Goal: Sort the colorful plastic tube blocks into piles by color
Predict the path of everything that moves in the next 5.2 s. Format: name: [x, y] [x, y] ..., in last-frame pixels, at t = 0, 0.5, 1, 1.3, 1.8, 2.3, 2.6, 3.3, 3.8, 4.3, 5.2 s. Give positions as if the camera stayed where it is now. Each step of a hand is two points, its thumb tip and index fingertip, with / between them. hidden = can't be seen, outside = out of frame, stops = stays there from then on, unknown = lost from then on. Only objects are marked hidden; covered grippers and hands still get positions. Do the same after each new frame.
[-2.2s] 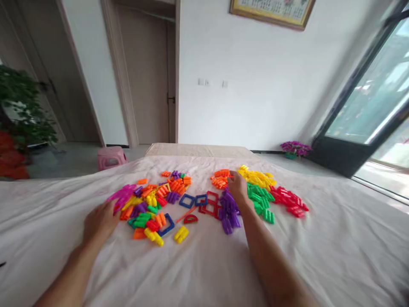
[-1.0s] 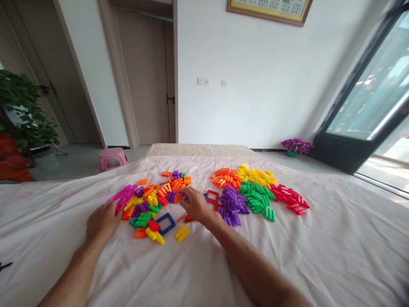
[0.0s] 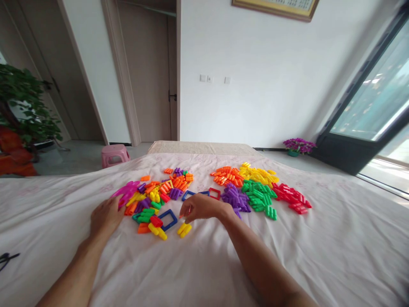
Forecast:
yellow double tube block: [185, 230] [187, 219] [246, 171] [247, 170] hidden hidden hidden hidden hidden hidden hidden
red double tube block: [157, 222] [157, 222] [157, 222] [157, 222] [157, 222] [185, 197] [198, 185] hidden hidden hidden hidden
yellow stepped tube block: [158, 231] [158, 231] [158, 231] [158, 231] [158, 231] [158, 231] [158, 231] [158, 231] [158, 231] [157, 234] [171, 214]
right hand: [187, 223]/[181, 218] [189, 228]/[186, 218] [245, 176]/[243, 174] [246, 174]/[247, 166] [174, 215]/[167, 208] [161, 232]/[156, 230] [198, 188]/[195, 183] [279, 185]/[282, 178] [208, 186]/[200, 182] [159, 246]/[160, 232] [177, 215]/[177, 212]

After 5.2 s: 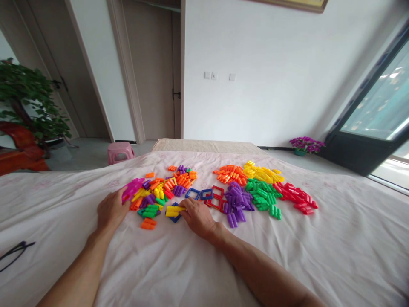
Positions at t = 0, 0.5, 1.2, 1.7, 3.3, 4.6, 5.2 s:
blue square magnetic tile: [175, 214] [175, 214] [175, 214] [175, 214] [175, 214] [183, 201] [188, 196]
left hand: [127, 198]/[126, 187] [165, 201]/[167, 200] [170, 205]/[170, 202] [174, 207]/[173, 205] [127, 194]/[127, 193] [132, 196]/[133, 192] [132, 196]/[133, 192]
right hand: [181, 212]/[180, 209] [183, 208]/[182, 205] [187, 203]/[183, 199] [179, 213]/[177, 207] unknown

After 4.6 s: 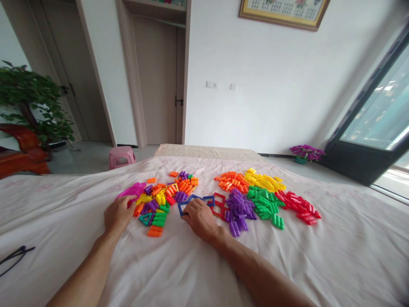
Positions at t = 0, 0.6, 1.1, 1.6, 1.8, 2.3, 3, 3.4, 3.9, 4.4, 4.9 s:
blue square magnetic tile: [185, 208] [191, 203] [195, 199] stops
purple tube block: [181, 197] [180, 197] [176, 210] [177, 215] [185, 205] [222, 191] hidden hidden hidden hidden hidden
green triple tube block: [159, 219] [159, 219] [159, 219] [159, 219] [159, 219] [159, 219] [159, 219] [159, 219] [159, 219] [177, 228] [233, 181]
left hand: [134, 201]/[135, 197] [134, 201]/[135, 197] [134, 201]/[135, 197] [133, 201]/[135, 197] [134, 201]/[135, 197] [135, 201]/[135, 197] [144, 202]/[147, 195] [161, 205]/[163, 197] [153, 200]/[152, 194] [155, 203]/[157, 198] [154, 204]/[156, 200]
right hand: [182, 217]/[185, 216] [183, 212]/[179, 199] [180, 213]/[177, 211] [178, 220]/[176, 212] [186, 210]/[184, 202] [224, 195]/[221, 189] [191, 213]/[185, 211] [192, 210]/[186, 210] [189, 214]/[183, 213] [176, 234]/[174, 221] [233, 181]/[229, 180]

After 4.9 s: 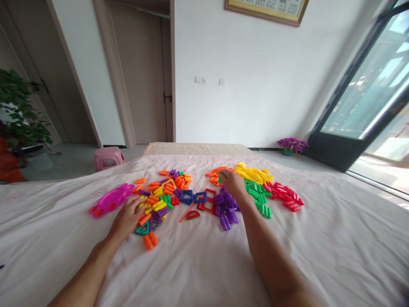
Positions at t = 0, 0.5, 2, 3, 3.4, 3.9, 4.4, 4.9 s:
purple double tube block: hidden hidden [172, 208] [182, 199] [196, 189] hidden hidden hidden
right hand: [222, 176]/[219, 176] [233, 175]/[231, 174] [172, 213]/[169, 208] [186, 198]/[181, 198] [198, 188]/[195, 186] [235, 182]/[235, 188] [193, 201]/[187, 202] [167, 224]/[165, 224]

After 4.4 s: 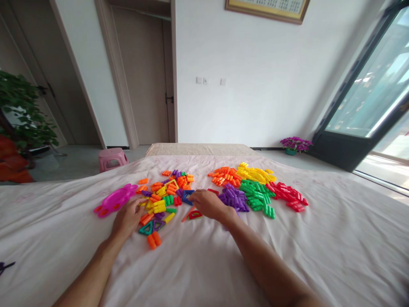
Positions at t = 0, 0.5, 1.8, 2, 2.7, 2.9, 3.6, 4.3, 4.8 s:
right hand: [195, 201]/[189, 202] [169, 224]/[168, 224] [218, 181]/[212, 176] [189, 202]/[181, 201] [242, 176]/[239, 172] [243, 178]/[241, 175] [245, 176]/[242, 173] [217, 177]/[212, 175] [158, 213]/[155, 203]

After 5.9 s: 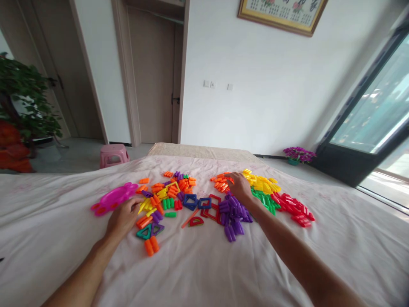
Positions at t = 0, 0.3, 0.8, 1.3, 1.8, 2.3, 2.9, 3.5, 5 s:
red tube block: [178, 205] [178, 205] [178, 211] [178, 217] [251, 192] [276, 198] [282, 199] hidden hidden
green single tube block: [171, 215] [171, 215] [171, 215] [171, 215] [171, 215] [171, 215] [171, 215] [171, 215] [237, 183]
right hand: [229, 181]/[225, 177] [185, 205]/[182, 202] [177, 211]/[178, 208] [176, 223]/[180, 215] [250, 194]/[251, 188] [279, 201]/[276, 191] [288, 204]/[284, 193] [237, 196]/[228, 193] [238, 186]/[234, 187]

